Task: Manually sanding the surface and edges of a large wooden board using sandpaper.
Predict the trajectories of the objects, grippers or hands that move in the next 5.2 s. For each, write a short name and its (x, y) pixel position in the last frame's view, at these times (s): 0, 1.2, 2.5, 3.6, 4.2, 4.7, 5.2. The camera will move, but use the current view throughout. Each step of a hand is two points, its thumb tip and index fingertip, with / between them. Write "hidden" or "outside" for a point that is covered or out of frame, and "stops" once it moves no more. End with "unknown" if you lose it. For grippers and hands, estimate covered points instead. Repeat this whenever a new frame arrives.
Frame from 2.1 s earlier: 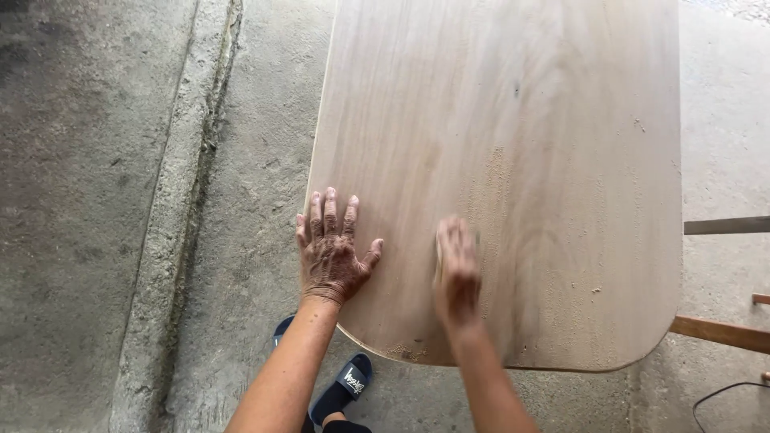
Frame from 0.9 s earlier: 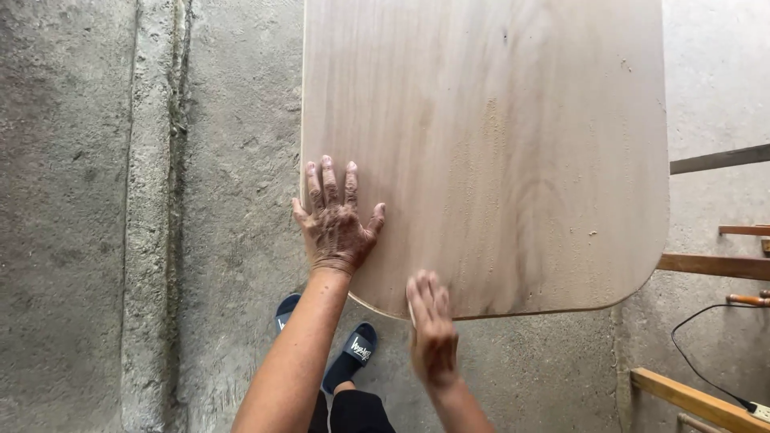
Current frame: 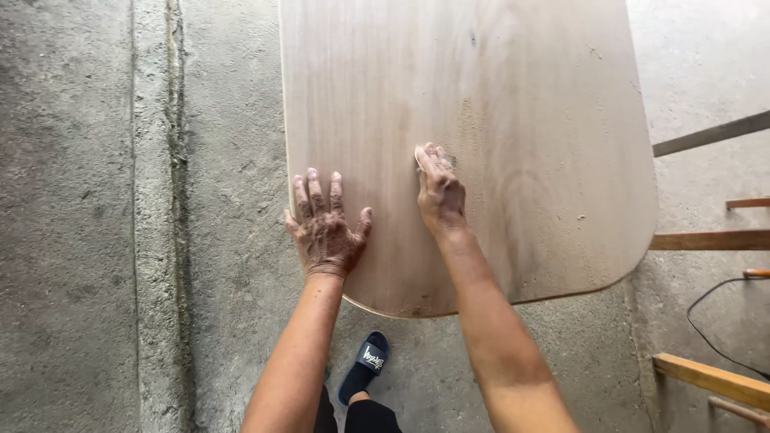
folded piece of sandpaper: (432, 164) (515, 170) (506, 185) (478, 292) (488, 251) (469, 66) (451, 61)
left hand: (366, 212)/(333, 175) (364, 215)/(333, 177) (370, 223)/(336, 185) (374, 225)/(341, 183) (255, 213)/(232, 153) (302, 12)/outside outside
right hand: (426, 168)/(424, 149) (512, 167)/(508, 153) (507, 179)/(501, 162) (484, 298)/(475, 269) (483, 240)/(482, 225) (455, 71)/(462, 70) (446, 67)/(444, 56)

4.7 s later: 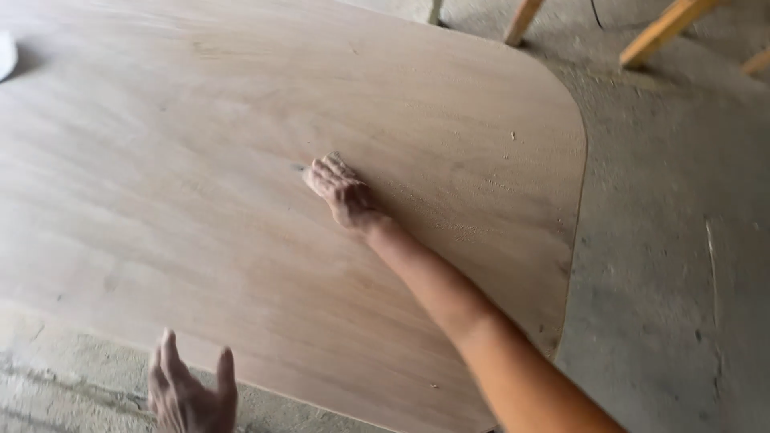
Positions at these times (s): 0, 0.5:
folded piece of sandpaper: (322, 178) (316, 201)
left hand: (226, 357)/(160, 341) (195, 253)/(156, 233)
right hand: (325, 197)/(320, 183) (327, 215)/(303, 201)

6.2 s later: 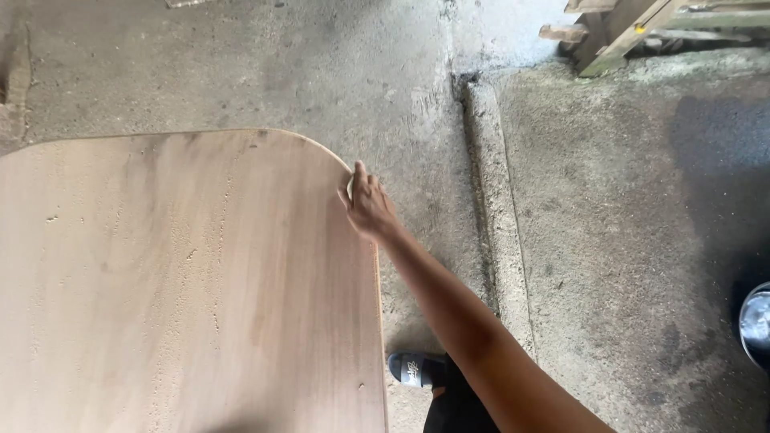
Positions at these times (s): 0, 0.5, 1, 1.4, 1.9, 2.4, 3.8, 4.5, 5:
folded piece of sandpaper: (356, 188) (366, 260) (378, 340) (346, 207) (327, 189) (356, 224) (356, 224) (329, 193) (300, 169)
right hand: (343, 183)/(362, 158) (362, 256)/(376, 219) (363, 342)/(383, 303) (337, 208)/(337, 192) (316, 186)/(319, 168) (345, 218)/(355, 188) (337, 231)/(355, 200) (309, 196)/(326, 168) (288, 164)/(301, 165)

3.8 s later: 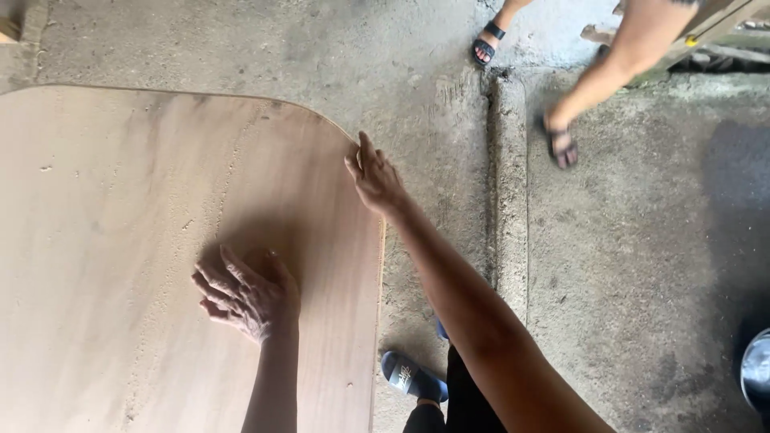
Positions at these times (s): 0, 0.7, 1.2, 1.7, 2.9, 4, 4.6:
folded piece of sandpaper: (363, 160) (339, 124) (312, 97) (331, 99) (335, 92) (367, 161) (343, 203)
left hand: (273, 255)/(217, 247) (282, 256)/(229, 244) (297, 241)/(245, 229) (305, 230)/(252, 217) (304, 224)/(253, 213) (291, 230)/(246, 222) (232, 316)/(178, 318)
right hand: (344, 164)/(366, 135) (319, 123)/(338, 98) (299, 90)/(313, 95) (304, 101)/(319, 83) (307, 93)/(320, 69) (366, 162)/(379, 174) (331, 200)/(327, 183)

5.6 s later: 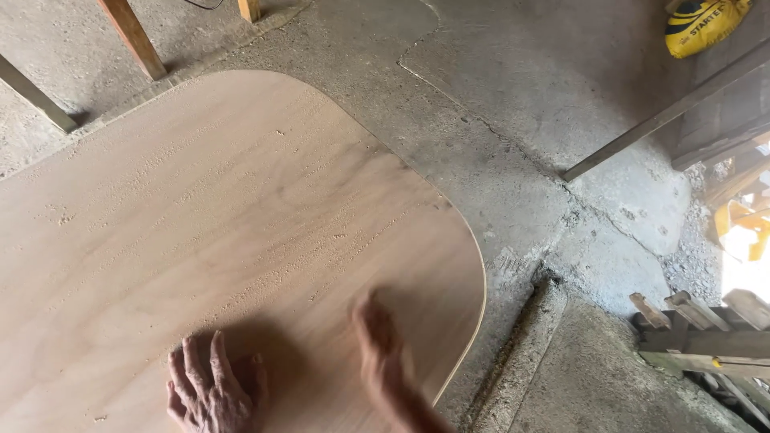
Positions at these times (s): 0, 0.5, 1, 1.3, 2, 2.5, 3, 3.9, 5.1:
folded piece of sandpaper: (372, 319) (439, 237) (451, 252) (422, 350) (427, 338) (454, 294) (473, 243) hidden hidden
left hand: (256, 359)/(211, 334) (250, 356)/(208, 332) (229, 359)/(194, 342) (236, 351)/(204, 332) (246, 344)/(204, 330) (250, 354)/(208, 337) (248, 372)/(210, 349) (268, 369)/(220, 351) (245, 359)/(195, 334)
right hand: (378, 309)/(380, 286) (424, 230)/(423, 214) (450, 260)/(433, 241) (433, 348)/(415, 318) (412, 332)/(426, 303) (442, 293)/(447, 271) (465, 238)/(467, 228) (477, 256)/(497, 241) (369, 405)/(393, 360)

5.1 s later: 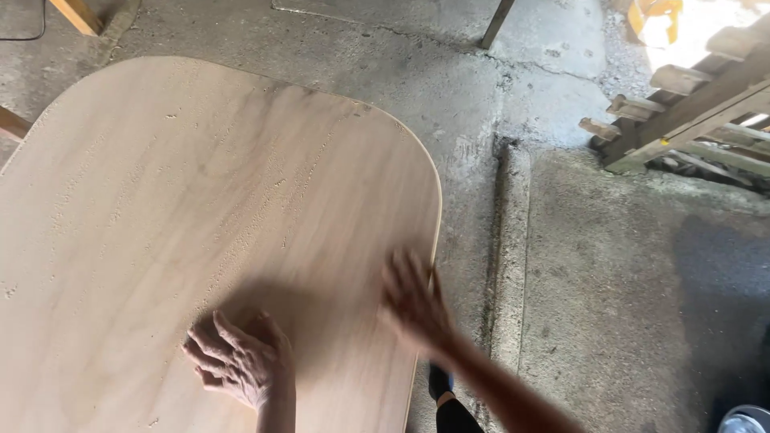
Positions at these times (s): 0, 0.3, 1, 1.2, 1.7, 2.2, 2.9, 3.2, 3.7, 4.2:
folded piece of sandpaper: hidden hidden hidden hidden hidden (394, 118) (408, 241) outside (391, 344) (422, 272)
left hand: (264, 314)/(211, 311) (268, 317)/(212, 314) (269, 330)/(219, 326) (269, 333)/(219, 328) (273, 336)/(224, 332) (276, 360)/(229, 364) outside outside outside outside
right hand: (380, 303)/(386, 262) (406, 161)/(427, 134) (369, 188)/(380, 148) (346, 337)/(340, 302) (345, 296)/(341, 250) (389, 132)/(378, 113) (409, 232)/(399, 254) (309, 408)/outside (392, 338)/(385, 359) (425, 264)/(422, 288)

